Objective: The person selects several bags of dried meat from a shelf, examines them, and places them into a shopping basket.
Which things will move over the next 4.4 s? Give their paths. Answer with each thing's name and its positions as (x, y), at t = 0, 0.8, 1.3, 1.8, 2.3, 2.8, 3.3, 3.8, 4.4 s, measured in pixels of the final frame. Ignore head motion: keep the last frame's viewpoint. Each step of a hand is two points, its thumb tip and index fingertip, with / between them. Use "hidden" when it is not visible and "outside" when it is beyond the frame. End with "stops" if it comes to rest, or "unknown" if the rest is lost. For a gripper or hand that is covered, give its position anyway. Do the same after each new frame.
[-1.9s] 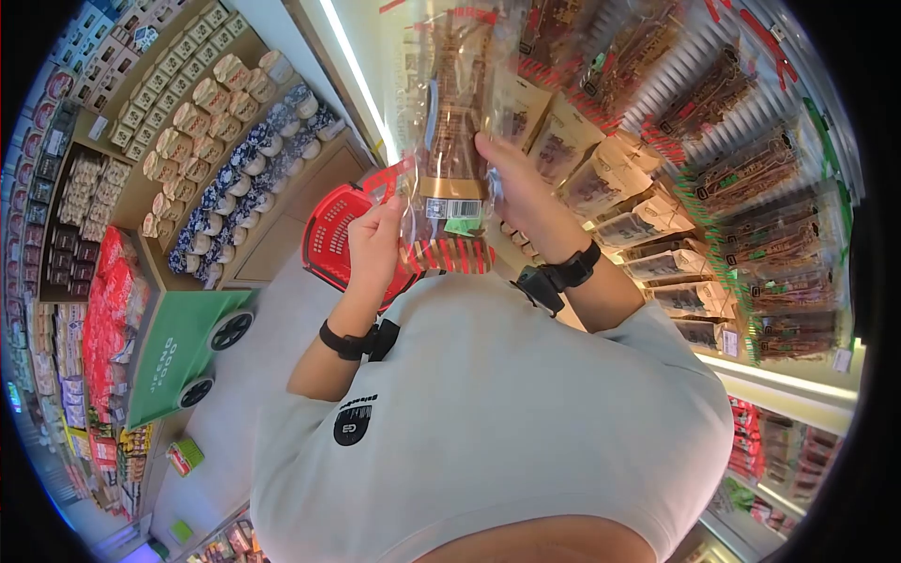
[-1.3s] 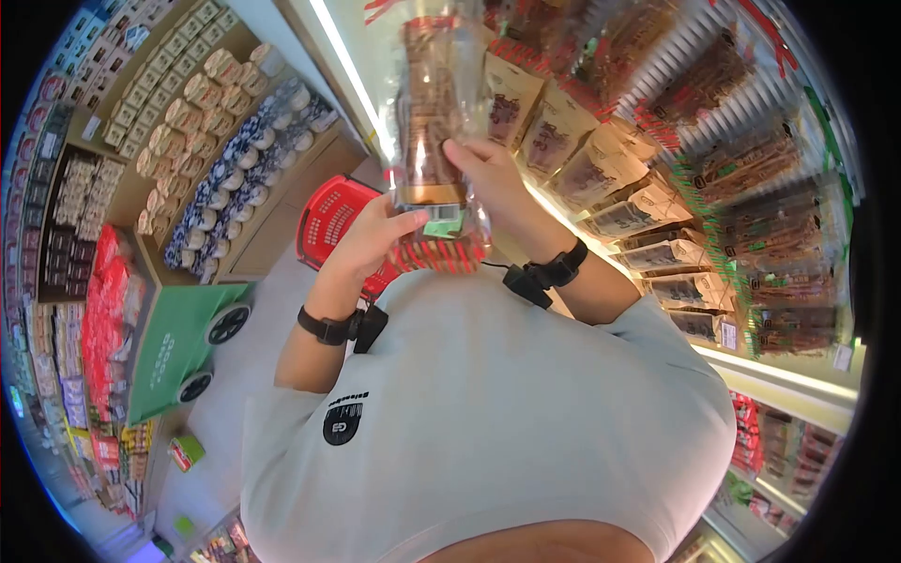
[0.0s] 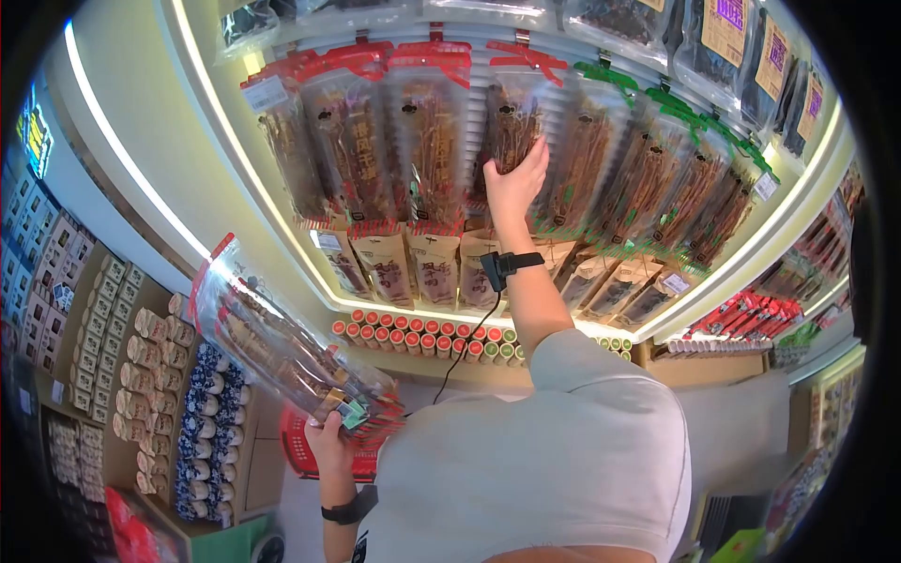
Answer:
bunch of red-trimmed dried meat bags: (279, 342) (311, 318) (314, 322) (314, 331) (323, 326) (288, 324) (288, 355) (287, 388) (265, 353)
red-trimmed dried meat bag with green sticker: (515, 127) (526, 241) (512, 244) (346, 322) (334, 328) hidden hidden hidden hidden
left hand: (335, 413)/(330, 399) (353, 390)/(348, 372) (364, 396)/(362, 384) (343, 397)/(360, 392) (360, 400)/(359, 379) (313, 389)/(322, 363) (234, 351)/(240, 336) (242, 342)/(248, 329) (243, 364)/(242, 349)
right hand: (496, 162)/(545, 138) (589, 220)/(518, 179) (550, 255)/(454, 211) (360, 327)/(352, 292) (353, 328)/(343, 293) (404, 325)/(376, 292) (379, 373)/(389, 376) (402, 387)/(408, 386) (411, 330)/(398, 320)

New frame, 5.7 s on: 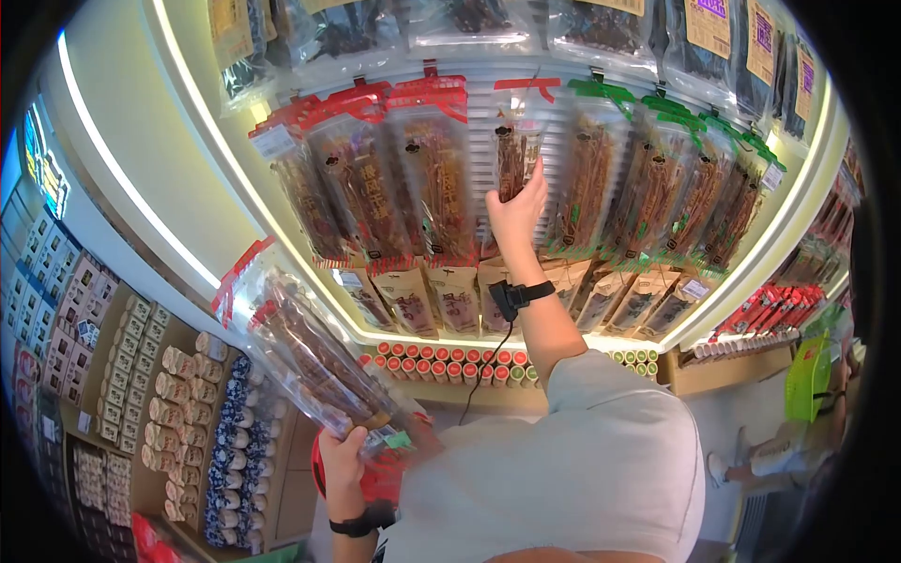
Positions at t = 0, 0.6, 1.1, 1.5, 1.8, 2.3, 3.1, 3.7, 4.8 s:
bunch of red-trimmed dried meat bags: (317, 355) (328, 350) (297, 366) (295, 379) (301, 385) (326, 390) (310, 411) (266, 452) (316, 485)
red-trimmed dried meat bag: (518, 158) (508, 221) (541, 221) (556, 241) (533, 304) (435, 367) (379, 375) (345, 369) (397, 446)
left hand: (362, 429)/(356, 411) (366, 411)/(361, 395) (336, 404)/(335, 397) (339, 416)/(334, 409) (344, 427)/(340, 419) (372, 434)/(370, 426) (346, 444)/(344, 435) (288, 468)/(291, 461) (342, 489)/(342, 491)
right hand: (499, 191)/(542, 160) (497, 213)/(526, 177) (517, 231)/(542, 193) (535, 256)/(564, 198) (560, 312)/(503, 269) (450, 327)/(395, 349) (390, 358)/(352, 366) (362, 391)/(346, 380) (391, 457)/(397, 446)

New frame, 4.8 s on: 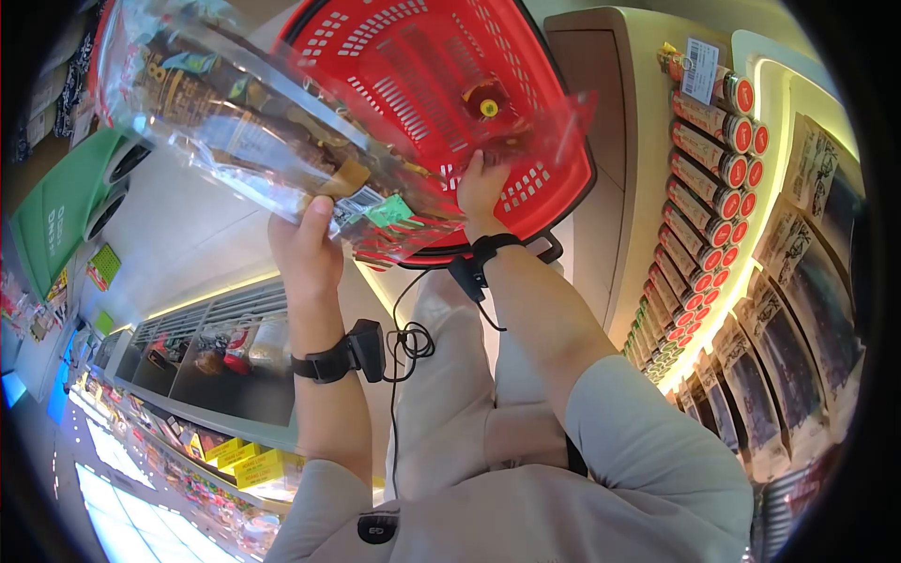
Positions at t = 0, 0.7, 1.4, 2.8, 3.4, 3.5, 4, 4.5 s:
bunch of red-trimmed dried meat bags: (246, 134) (376, 130) (436, 78) stops
red-trimmed dried meat bag: (507, 148) (494, 178) (494, 178) (494, 178) (494, 178) (494, 178) (494, 178) hidden
metal display hook: hidden hidden hidden (335, 174) (342, 166) (343, 165) (219, 293) outside
left hand: (318, 201)/(312, 170) (356, 244)/(363, 205) (427, 138)/(409, 125) (348, 237)/(350, 233) (337, 176)/(346, 188) (338, 175)/(345, 185) (241, 268)/(245, 259) outside
right hand: (474, 149)/(504, 140) (446, 217)/(439, 198) (618, 230)/(633, 205) (429, 264)/(414, 262) (422, 311)/(403, 317) (422, 305)/(400, 310) (381, 401)/(377, 366) outside

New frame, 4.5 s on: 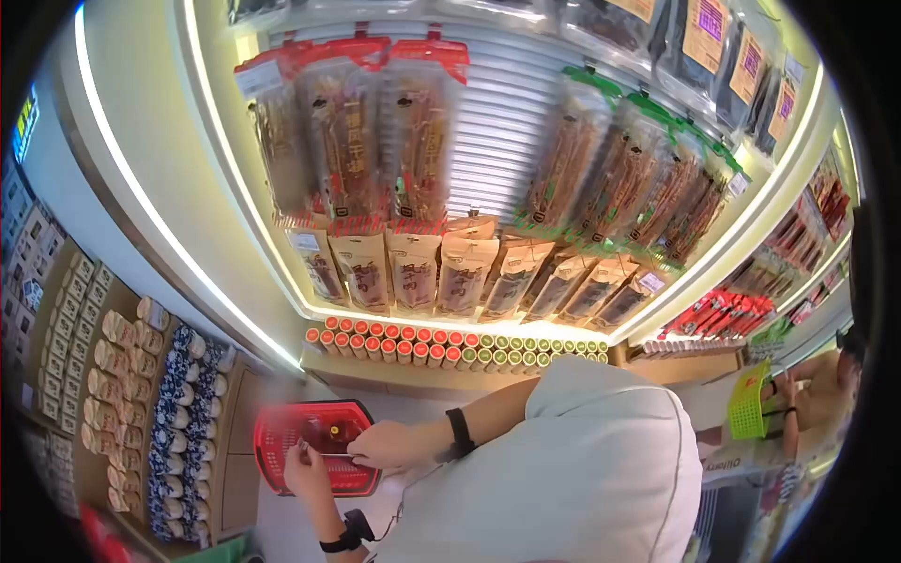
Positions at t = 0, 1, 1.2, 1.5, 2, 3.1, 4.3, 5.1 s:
metal display hook: (303, 450) (608, 167) (597, 152) (584, 131) (557, 129) (553, 81) (530, 65) (528, 61)
left hand: (305, 448)/(302, 447) (227, 487)/(232, 486) (210, 478)/(215, 475) (236, 402)/(245, 405) (348, 317)/(352, 317) (364, 347)/(368, 346) (370, 362)/(374, 361) (380, 367)/(382, 364)
right hand: (357, 467)/(362, 460) (619, 201)/(618, 210) (611, 189)/(610, 193) (594, 166)/(584, 170) (565, 160)/(559, 162) (554, 98)/(543, 97) (529, 74)/(519, 70) (529, 77)/(517, 72)

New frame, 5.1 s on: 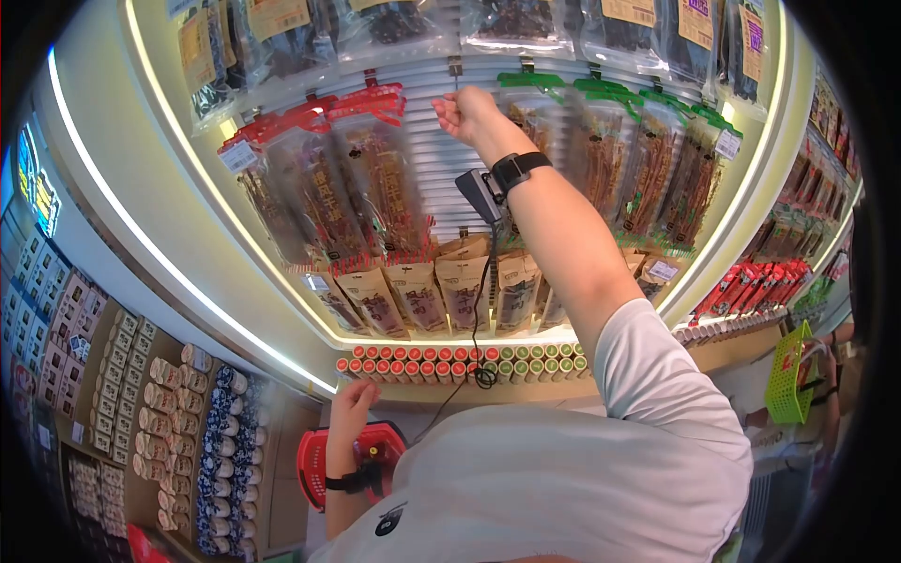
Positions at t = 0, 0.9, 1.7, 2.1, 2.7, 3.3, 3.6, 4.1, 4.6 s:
metal display hook: (456, 82) (455, 83) (454, 90) (438, 83) (454, 75) (445, 64) (445, 62) (452, 71) (446, 72)
left hand: (371, 389)/(375, 386) (391, 382)/(395, 382) (391, 386)/(395, 385) (388, 386)/(392, 385) (399, 387)/(402, 384) (395, 381)/(398, 380) (397, 380)/(401, 380) stops
right hand: (456, 98)/(445, 96) (458, 98)/(443, 102) (454, 106)/(445, 108) (444, 90)/(435, 90) (463, 76)/(458, 76) (458, 62)/(444, 57) (451, 53)/(446, 52) (456, 74)/(459, 74) (452, 70)/(455, 69)

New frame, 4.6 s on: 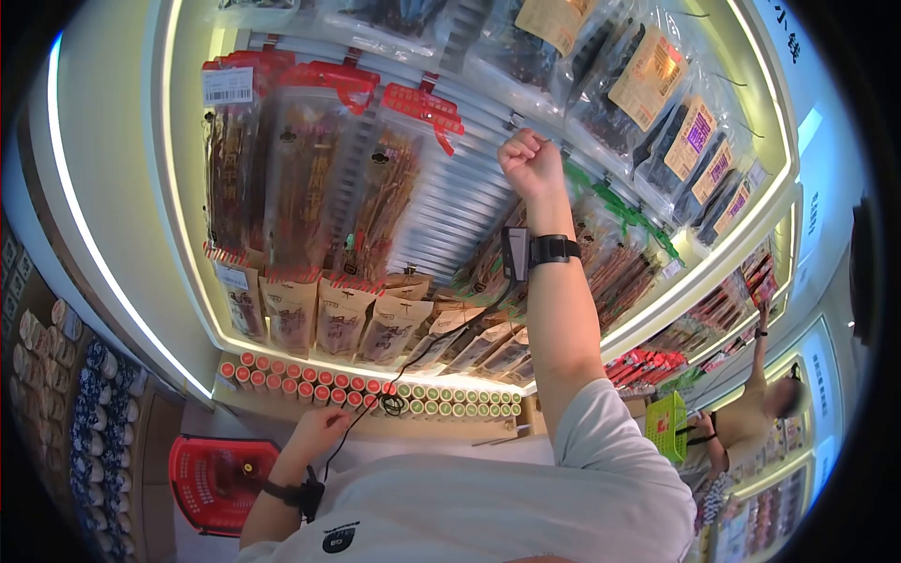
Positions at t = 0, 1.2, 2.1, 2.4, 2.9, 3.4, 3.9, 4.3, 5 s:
metal display hook: (522, 129) (518, 133) (517, 127) (520, 131) (524, 133) (532, 142) (537, 145) (547, 147) (536, 153)
left hand: (344, 421)/(345, 421) (354, 423)/(353, 422) (359, 423)/(358, 422) (363, 421)/(361, 419) (360, 419)/(359, 419) (365, 420)/(361, 419) (464, 268)/(472, 244) (499, 190)/(504, 164) (474, 143)/(470, 133)
right hand: (527, 131)/(535, 134) (523, 137)/(524, 143) (520, 132)/(525, 136) (523, 133)/(527, 139) (522, 135)/(527, 141) (531, 139)/(533, 146) (533, 137)/(536, 144) (544, 139)/(547, 146) (542, 141)/(541, 150)

